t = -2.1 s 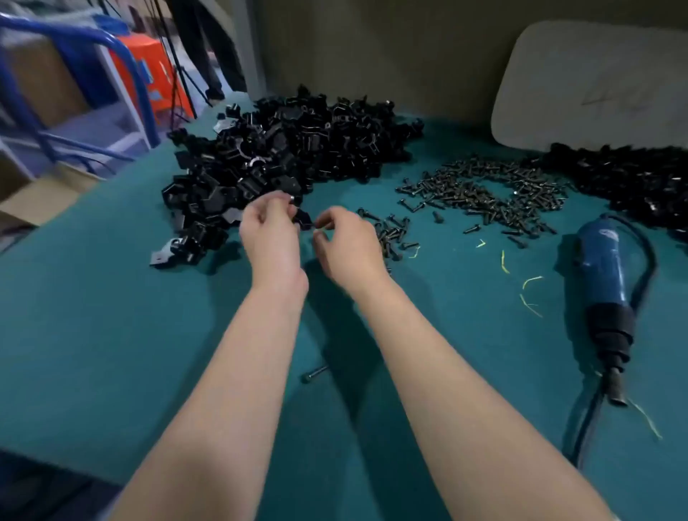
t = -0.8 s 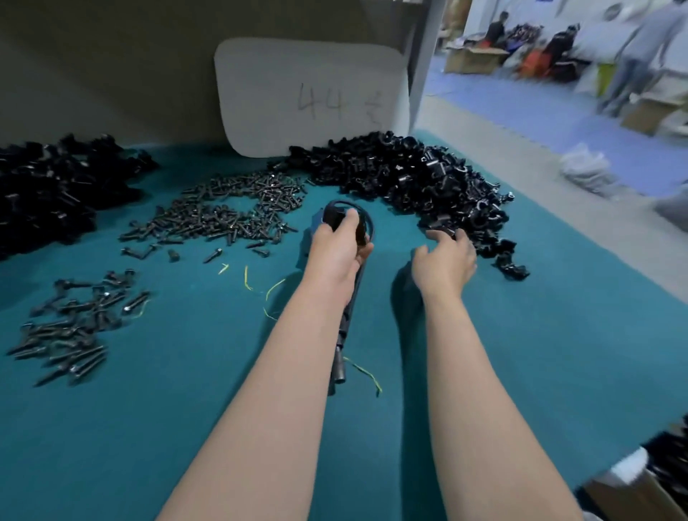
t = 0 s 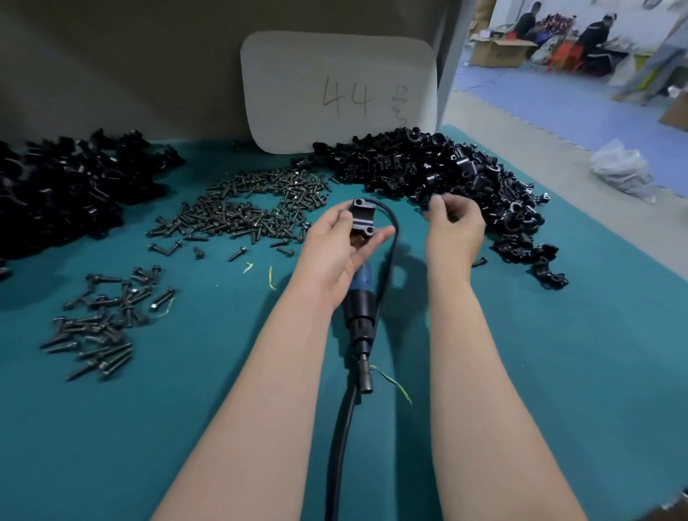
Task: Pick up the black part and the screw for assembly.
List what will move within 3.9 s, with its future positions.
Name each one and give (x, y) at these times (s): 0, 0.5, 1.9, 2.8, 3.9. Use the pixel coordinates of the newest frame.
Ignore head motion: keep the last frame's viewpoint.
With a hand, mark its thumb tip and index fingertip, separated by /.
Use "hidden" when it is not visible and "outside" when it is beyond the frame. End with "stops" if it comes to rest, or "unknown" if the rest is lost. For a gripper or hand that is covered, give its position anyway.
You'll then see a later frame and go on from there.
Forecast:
black clamp bracket with tab: (363, 218) (202, 267) (206, 259) (197, 244) (223, 211)
small curved black clamp cap: (451, 214) (233, 238) (230, 254) (206, 236) (229, 203)
bunch of short dark screws: (245, 211) (245, 211) (245, 211) (245, 211) (276, 259)
left hand: (345, 213)/(361, 207) (203, 264)/(209, 250) (238, 266)/(214, 238) (211, 228)/(207, 231) (233, 199)/(216, 198)
right hand: (438, 201)/(435, 199) (237, 253)/(235, 226) (225, 252)/(230, 249) (261, 216)/(266, 201) (263, 224)/(271, 222)

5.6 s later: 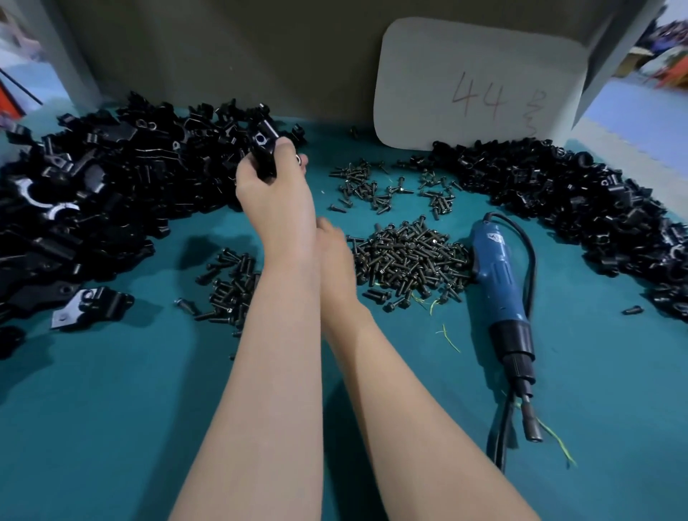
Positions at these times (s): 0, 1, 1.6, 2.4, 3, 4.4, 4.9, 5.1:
black clamp bracket with tab: (263, 153) (273, 161) (327, 256) (337, 284) (338, 286) (322, 271) (329, 274) (328, 276)
small curved black clamp cap: (271, 140) (282, 147) (338, 245) (357, 283) (358, 282) (336, 276) (343, 279) (341, 281)
dark metal screw: hidden hidden (369, 263) (371, 279) (369, 275) hidden hidden hidden
left hand: (280, 142)/(281, 146) (293, 147)/(296, 153) (345, 243)/(347, 251) (366, 286)/(349, 279) (371, 283)/(350, 286) (332, 265)/(319, 263) (339, 269)/(343, 268) (340, 269)/(340, 272)
right hand: (294, 248)/(285, 252) (300, 258)/(299, 252) (377, 263)/(373, 258) (383, 280)/(376, 274) (377, 277)/(373, 263) (372, 297)/(369, 276) (404, 310)/(407, 291) (407, 292)/(403, 281)

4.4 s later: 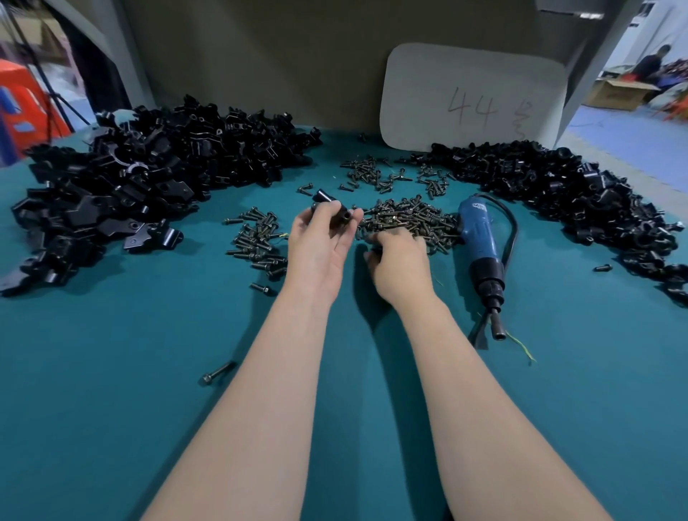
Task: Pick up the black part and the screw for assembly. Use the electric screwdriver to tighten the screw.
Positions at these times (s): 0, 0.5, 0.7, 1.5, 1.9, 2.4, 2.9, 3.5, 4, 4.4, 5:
black clamp bracket with tab: (331, 211) (337, 217) (335, 217) (337, 223) (334, 220) (341, 224) (344, 225) (337, 224) (341, 221) (344, 223) (326, 227)
small curved black clamp cap: (342, 215) (347, 221) (346, 221) (350, 214) (348, 211) (352, 213) (353, 214) (348, 212) (350, 212) (354, 220) (343, 230)
blue electric screwdriver: (484, 252) (484, 252) (484, 252) (484, 252) (484, 252) (484, 252) (484, 252) (484, 252) (484, 252) (486, 250) (481, 230)
dark metal screw: hidden (382, 255) (381, 253) (370, 229) (370, 225) hidden hidden (367, 226) (369, 227) (370, 231) hidden
left hand: (339, 204)/(329, 206) (344, 210)/(348, 215) (345, 212)/(345, 214) (362, 214)/(355, 210) (357, 211)/(345, 200) (363, 210)/(359, 218) (365, 209)/(366, 221) (356, 212)/(355, 219) (357, 211)/(361, 218) (357, 216)/(360, 221) (347, 229)/(329, 226)
right hand: (372, 245)/(370, 233) (399, 257)/(402, 245) (401, 241)/(398, 234) (374, 228)/(368, 224) (366, 225)/(364, 222) (383, 210)/(379, 247) (376, 213)/(364, 254) (367, 219)/(368, 225) (415, 196)/(415, 208) (474, 257)/(497, 239) (513, 193)/(482, 205)

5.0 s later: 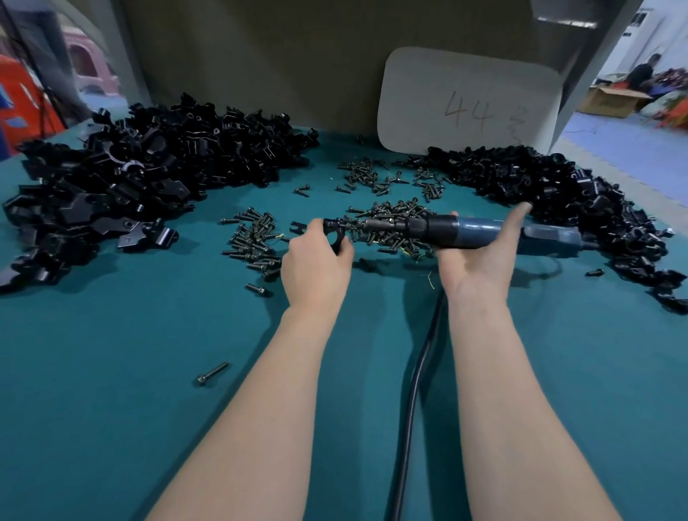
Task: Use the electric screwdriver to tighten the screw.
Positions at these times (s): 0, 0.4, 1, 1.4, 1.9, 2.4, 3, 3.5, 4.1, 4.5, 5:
black clamp bracket with tab: (323, 228) (323, 228) (322, 227) (317, 228) (316, 228) (314, 229) (314, 230) (313, 229) (312, 314) (312, 314) (334, 336)
small curved black clamp cap: (340, 231) (343, 231) (341, 230) (338, 230) (336, 230) (334, 231) (333, 232) (332, 232) (351, 314) (351, 314) (373, 327)
blue electric screwdriver: (476, 233) (480, 242) (483, 238) (486, 226) (482, 224) (480, 220) (478, 219) (477, 212) (459, 219) (468, 235) (475, 249)
dark metal screw: (353, 223) (352, 228) (351, 225) (345, 223) (343, 224) (341, 224) (339, 225) (337, 224) (355, 262) (369, 291) (389, 334)
left hand: (344, 230)/(326, 227) (346, 233)/(327, 231) (346, 233)/(327, 242) (344, 231)/(326, 240) (341, 231)/(326, 240) (340, 231)/(326, 241) (339, 231)/(325, 243) (337, 231)/(325, 244) (313, 244)/(303, 259) (385, 261)/(354, 263) (375, 307)/(362, 309)
right hand: (508, 197)/(477, 209) (526, 214)/(485, 214) (535, 214)/(493, 211) (524, 202)/(492, 202) (518, 202)/(485, 200) (512, 198)/(482, 197) (507, 201)/(477, 198) (506, 194)/(474, 188) (498, 189)/(452, 191) (469, 214)/(467, 216) (487, 224)/(485, 226)

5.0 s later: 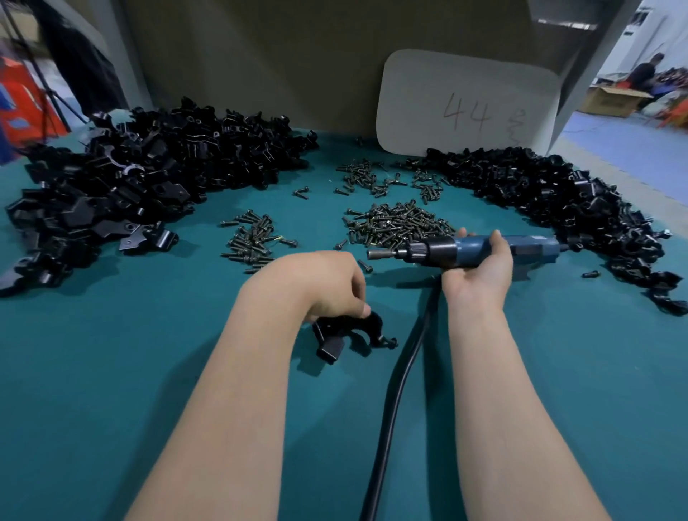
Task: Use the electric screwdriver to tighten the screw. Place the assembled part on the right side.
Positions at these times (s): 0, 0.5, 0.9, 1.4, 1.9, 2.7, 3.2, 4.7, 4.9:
black clamp bracket with tab: (332, 337) (338, 219) (321, 221) (324, 213) (340, 215) (359, 209) (363, 217) (356, 230) (346, 219)
small curved black clamp cap: (370, 328) (360, 239) (348, 237) (351, 223) (361, 217) (374, 213) (377, 216) (366, 225) (356, 213)
blue electric screwdriver: (471, 251) (455, 244) (467, 266) stops
left hand: (371, 309)/(358, 311) (334, 222)/(342, 217) (327, 227)/(325, 219) (323, 214)/(324, 206) (339, 214)/(344, 214) (369, 209)/(355, 198) (385, 218)/(369, 207) (380, 235)/(377, 218) (362, 224)/(363, 217)
right hand: (482, 226)/(481, 228) (440, 227)/(472, 244) (425, 220)/(450, 206) (355, 226)/(354, 213) (370, 220)/(369, 206) (389, 203)/(374, 207) (402, 192)/(360, 217) (376, 215)/(364, 207) (386, 214)/(375, 198)

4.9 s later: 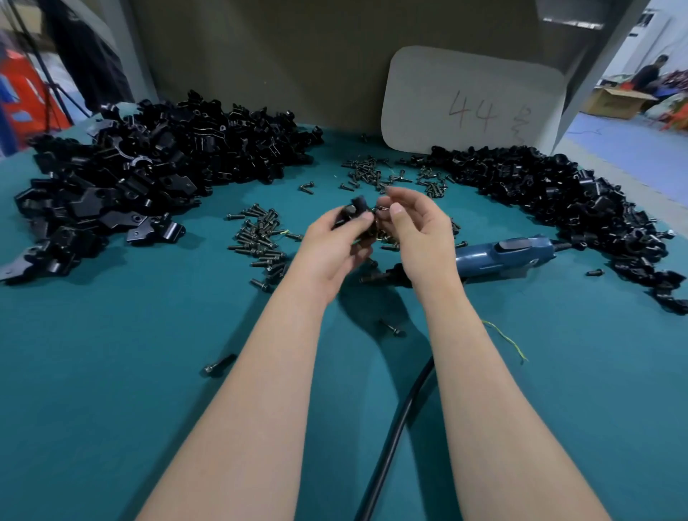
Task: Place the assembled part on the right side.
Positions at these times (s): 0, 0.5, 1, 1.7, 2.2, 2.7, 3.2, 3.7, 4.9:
black clamp bracket with tab: (353, 214) (330, 205) (329, 212) (334, 214) (325, 213) (323, 214) (331, 219) (322, 226) (313, 223)
small curved black clamp cap: (362, 208) (343, 212) (339, 204) (345, 201) (340, 202) (331, 205) (342, 219) (331, 221) (323, 220)
blue electric screwdriver: (474, 261) (474, 261) (474, 261) (474, 261) (474, 261) (474, 261) (473, 261) (477, 239) (470, 227)
dark metal screw: hidden hidden (360, 221) (363, 220) (359, 221) (356, 222) (361, 227) (349, 237) (347, 239)
left hand: (369, 218)/(370, 211) (339, 200)/(348, 207) (347, 207)/(350, 211) (353, 206)/(353, 213) (347, 204)/(342, 204) (340, 206)/(340, 212) (347, 216)/(346, 221) (341, 227)/(341, 228) (327, 216)/(323, 226)
right hand: (393, 209)/(383, 193) (382, 241)/(377, 238) (371, 221)/(366, 216) (366, 211)/(363, 217) (361, 216)/(358, 221) (410, 192)/(425, 192) (468, 238)/(526, 248) (515, 198)/(497, 212) (492, 201)/(481, 211)

